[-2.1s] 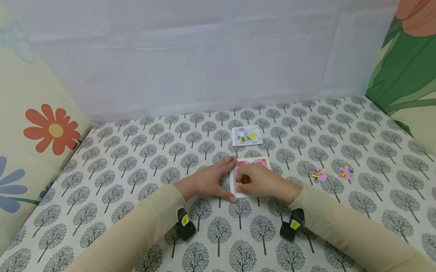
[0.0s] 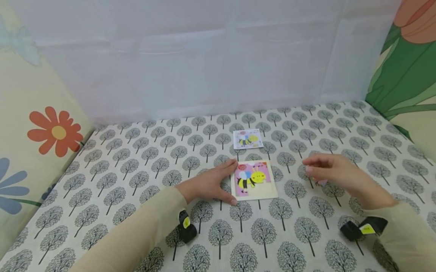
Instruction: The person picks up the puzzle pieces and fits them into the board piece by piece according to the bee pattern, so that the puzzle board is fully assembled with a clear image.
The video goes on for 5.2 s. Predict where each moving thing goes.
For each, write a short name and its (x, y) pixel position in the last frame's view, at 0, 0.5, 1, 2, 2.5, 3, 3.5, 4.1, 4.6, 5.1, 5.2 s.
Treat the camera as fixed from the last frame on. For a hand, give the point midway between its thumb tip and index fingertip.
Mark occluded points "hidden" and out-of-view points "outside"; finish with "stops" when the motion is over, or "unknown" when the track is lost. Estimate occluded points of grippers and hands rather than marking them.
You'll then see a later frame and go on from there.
pink puzzle piece with yellow and black stripes: (321, 180) (321, 180) (319, 176) (318, 178) (319, 179) (306, 176) (293, 176) (270, 181) (257, 186) (252, 188) (252, 188)
right hand: (289, 165) (297, 165) (295, 173) (297, 180) (298, 181) (287, 181) (275, 181) (254, 185) (243, 190) (235, 191) (235, 191)

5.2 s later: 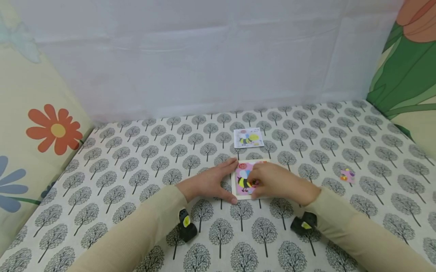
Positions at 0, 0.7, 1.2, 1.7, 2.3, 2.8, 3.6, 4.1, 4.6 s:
right hand: (235, 190) (236, 189) (235, 189) (235, 191) (235, 185) (251, 169) (290, 163) (308, 162) (318, 170)

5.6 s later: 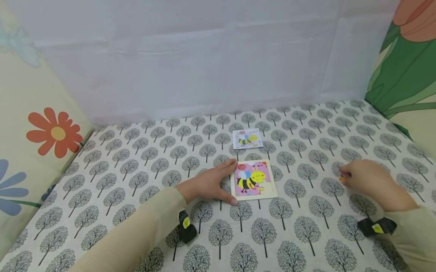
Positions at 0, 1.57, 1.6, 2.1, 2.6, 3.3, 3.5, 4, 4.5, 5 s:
pink puzzle piece with orange spot: (345, 177) (322, 169) (321, 168) (304, 173) (287, 178) (268, 186) (266, 187) stops
right hand: (325, 180) (301, 171) (300, 172) (286, 175) (268, 177) (252, 188) (250, 190) stops

